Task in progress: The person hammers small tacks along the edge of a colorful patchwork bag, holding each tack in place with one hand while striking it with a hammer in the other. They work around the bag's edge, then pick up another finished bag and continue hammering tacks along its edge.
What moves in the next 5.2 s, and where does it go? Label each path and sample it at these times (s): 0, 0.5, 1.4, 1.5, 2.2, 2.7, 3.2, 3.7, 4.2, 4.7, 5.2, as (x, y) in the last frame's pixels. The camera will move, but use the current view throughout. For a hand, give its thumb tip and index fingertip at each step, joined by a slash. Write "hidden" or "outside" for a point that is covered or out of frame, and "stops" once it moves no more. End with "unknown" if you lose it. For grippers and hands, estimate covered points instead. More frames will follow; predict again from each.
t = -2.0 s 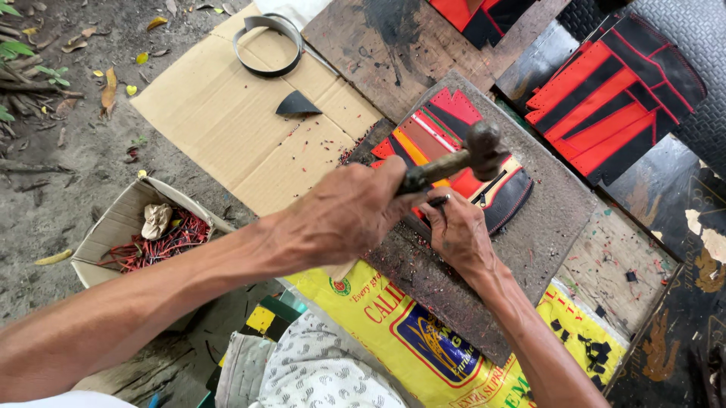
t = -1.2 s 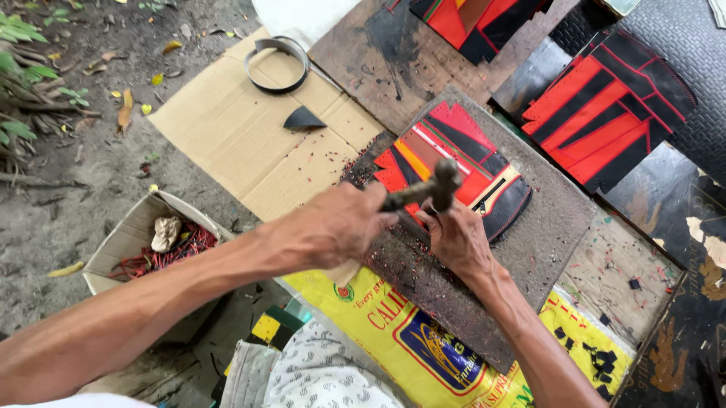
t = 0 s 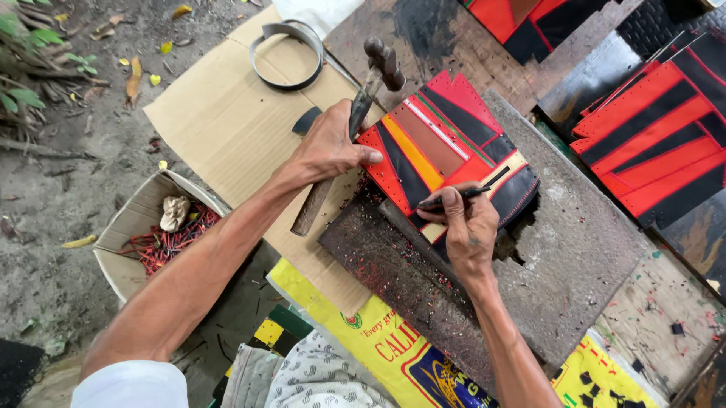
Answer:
ball-peen hammer with wooden handle: (357, 111) (364, 120) (366, 122) (366, 122) (369, 98) (437, 204) (509, 176) (382, 197) (385, 196) (387, 196) (395, 196)
thin black metal punch: (456, 197) (506, 207) (452, 209) (450, 208) (438, 207) (442, 203) (437, 206) (432, 209) (453, 205) (451, 207) (440, 213)
left hand: (374, 155)/(357, 127) (376, 163)/(357, 140) (375, 162)/(362, 135) (375, 162)/(362, 133) (381, 134)/(354, 124) (427, 225)/(394, 214) (463, 234)/(433, 210) (373, 221)/(349, 217) (374, 218)/(353, 212) (372, 220)/(352, 212) (385, 218)/(359, 211)
right hand: (449, 188)/(439, 194) (505, 201)/(495, 200) (437, 206)/(435, 209) (436, 206)/(433, 209) (419, 206)/(427, 210) (429, 205)/(433, 203) (432, 208)/(433, 208) (418, 204)/(433, 206) (439, 209)/(441, 210) (440, 208)/(439, 210) (424, 216)/(434, 214)

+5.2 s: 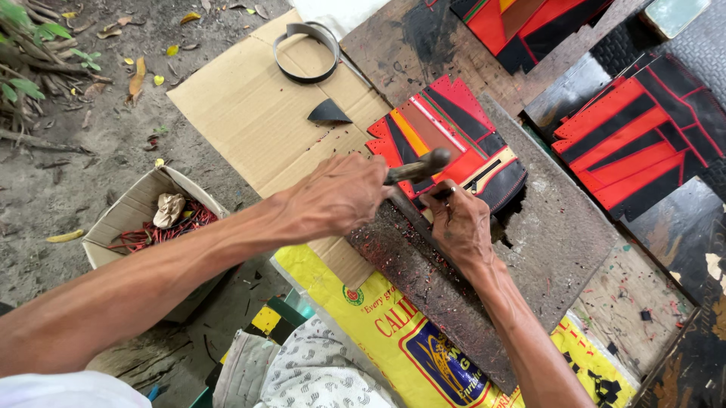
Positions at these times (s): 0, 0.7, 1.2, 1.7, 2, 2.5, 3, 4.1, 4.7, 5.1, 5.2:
ball-peen hammer with wooden handle: (404, 172) (433, 176) (404, 173) (402, 186) (399, 185) (400, 185) (402, 185) (465, 168) (402, 195) (406, 189) (405, 189)
thin black metal punch: (440, 195) (436, 196) (438, 193) (468, 204) (464, 204) (458, 207) (448, 207) hidden (450, 205) (468, 209) (467, 209)
left hand: (394, 192)/(371, 186) (419, 194)/(393, 182) (393, 199)/(366, 197) (386, 211)/(372, 197) (387, 204)/(365, 197) (387, 206)/(367, 197) (387, 208)/(367, 199) (456, 194)/(420, 182) (390, 215)/(370, 205) stops
right hand: (426, 197)/(435, 196) (426, 199)/(431, 194) (426, 196)/(436, 196) (452, 203)/(452, 207) (450, 201)/(449, 205) (447, 202)/(446, 204) (434, 205)/(440, 206) (437, 205)/(442, 199) (438, 201)/(445, 200) (451, 208)/(451, 211) (452, 207)/(451, 210)

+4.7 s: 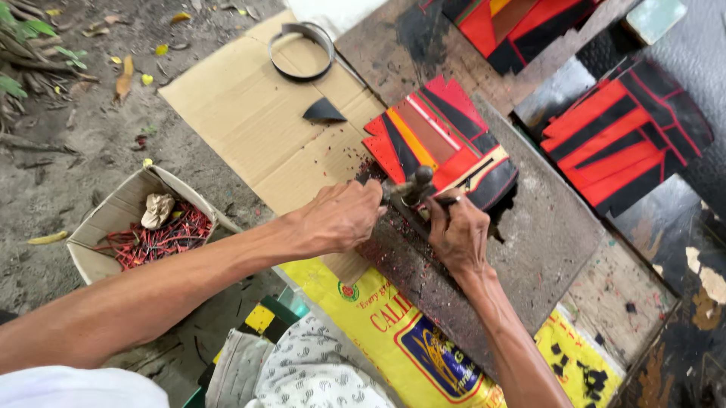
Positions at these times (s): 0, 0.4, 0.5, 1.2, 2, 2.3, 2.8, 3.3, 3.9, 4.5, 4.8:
ball-peen hammer with wooden handle: (397, 192) (401, 186) (399, 186) (400, 187) (448, 189) (444, 198) (435, 193) (344, 123) (323, 80) (329, 87) (330, 87)
thin black metal punch: (444, 202) (461, 205) (460, 206) (456, 206) (446, 204) (452, 206) (461, 209) (471, 211) (376, 270) (444, 182) (438, 180)
red and black patchwork bag with zipper: (441, 147) (441, 147) (441, 147) (441, 147) (441, 147) (441, 147) (441, 147) (442, 150) (416, 116) stops
left hand: (385, 211)/(366, 202) (384, 206)/(366, 200) (385, 206)/(367, 200) (383, 209)/(365, 200) (426, 204)/(411, 191) (437, 218)/(408, 205) (423, 214)/(398, 204) (370, 140)/(348, 137) (351, 102)/(331, 89) (354, 110)/(335, 99) (353, 111)/(334, 99)
right hand: (432, 197)/(439, 197) (445, 205)/(445, 207) (446, 204)/(445, 207) (443, 203)/(442, 207) (436, 207)/(441, 205) (434, 208)/(439, 199) (429, 206)/(437, 207) (461, 205)/(457, 212) (387, 253)/(365, 261) (431, 179)/(429, 181) (428, 180)/(425, 182)

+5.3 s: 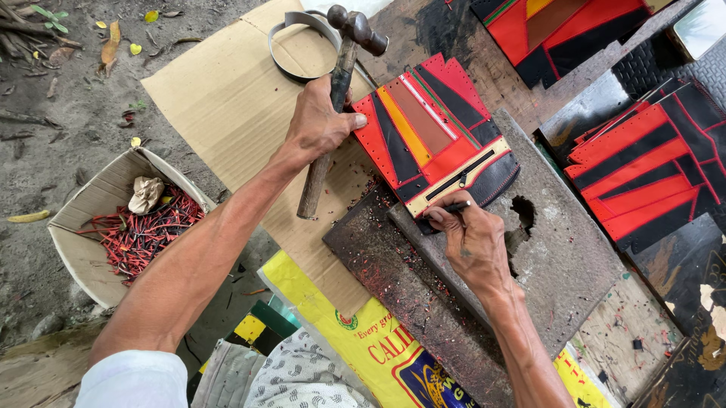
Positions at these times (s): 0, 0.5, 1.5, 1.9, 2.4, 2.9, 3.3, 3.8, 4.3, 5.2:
ball-peen hammer with wooden handle: (338, 91) (338, 75) (437, 226) (438, 212) (415, 198) (392, 189) (393, 191) stops
left hand: (361, 121)/(342, 105) (358, 94)/(338, 92) (432, 249)/(399, 227) (410, 216)/(395, 209) (396, 223)/(369, 210) (376, 212)/(359, 198) (376, 215)/(358, 201) (373, 217)/(360, 202) (370, 215)/(357, 205) (368, 216)/(354, 208)
right hand: (436, 208)/(439, 209) (429, 211)/(434, 210) (437, 210)/(434, 206) (427, 210)/(430, 209) (428, 208)/(432, 205) (442, 207)/(441, 211) (440, 209)/(441, 211) (451, 204)/(447, 210) (447, 213)/(446, 214) (439, 213)/(440, 214)

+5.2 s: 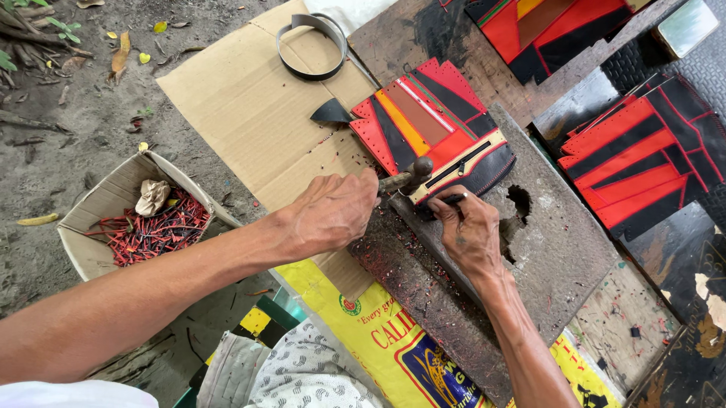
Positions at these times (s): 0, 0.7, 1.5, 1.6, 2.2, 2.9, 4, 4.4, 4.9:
ball-peen hammer with wooden handle: (394, 182) (486, 164) (399, 184) (398, 184) (399, 184) (403, 181) (436, 200) (431, 197) (411, 190)
thin black metal punch: (449, 199) (455, 199) (461, 198) (460, 199) (452, 199) (445, 206) (445, 212) (442, 206) (478, 205)
left hand: (371, 201)/(357, 194) (466, 201)/(438, 184) (384, 208)/(365, 199) (382, 209)/(364, 200) (380, 212)/(365, 199) (394, 205)/(369, 197) (434, 216)/(402, 203) (435, 217)/(402, 203) (402, 218)/(371, 205)

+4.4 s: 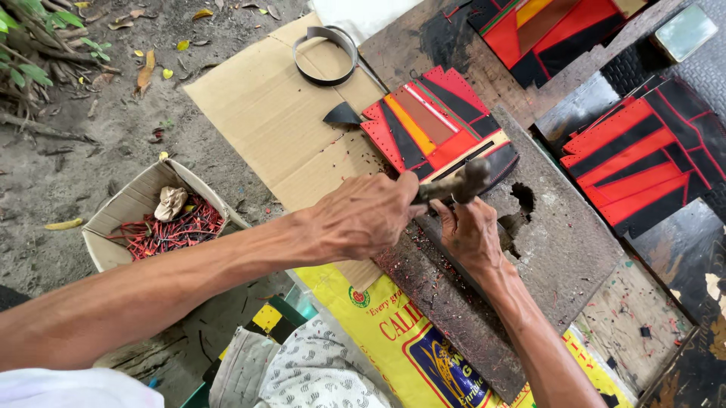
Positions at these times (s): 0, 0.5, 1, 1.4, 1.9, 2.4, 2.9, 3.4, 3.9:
ball-peen hammer with wooden handle: (436, 189) (417, 184) (373, 268) (410, 265) (410, 265) (410, 265) hidden hidden hidden
thin black metal punch: (447, 202) (482, 200) (520, 198) (496, 199) (571, 179) (601, 241) (651, 253) (632, 249) hidden
red and black patchwork bag with zipper: (440, 136) (440, 136) (440, 136) (453, 131) (501, 106) (541, 194) (596, 190) (635, 167) (642, 160)
left hand: (438, 203)/(407, 191) (408, 206)/(379, 195) (378, 279)/(379, 268) (426, 240)/(442, 202) (454, 124)/(474, 92) (519, 98)/(533, 111) (593, 111)/(590, 117) (563, 174)/(580, 128) (566, 166)/(580, 118)
right hand: (436, 203)/(442, 200) (434, 201)/(443, 196) (512, 192)/(500, 195) (472, 213)/(469, 182) (565, 163)/(596, 148) (573, 221)/(576, 207) (629, 227)/(632, 225) (612, 230)/(637, 230) (631, 211)/(660, 210)

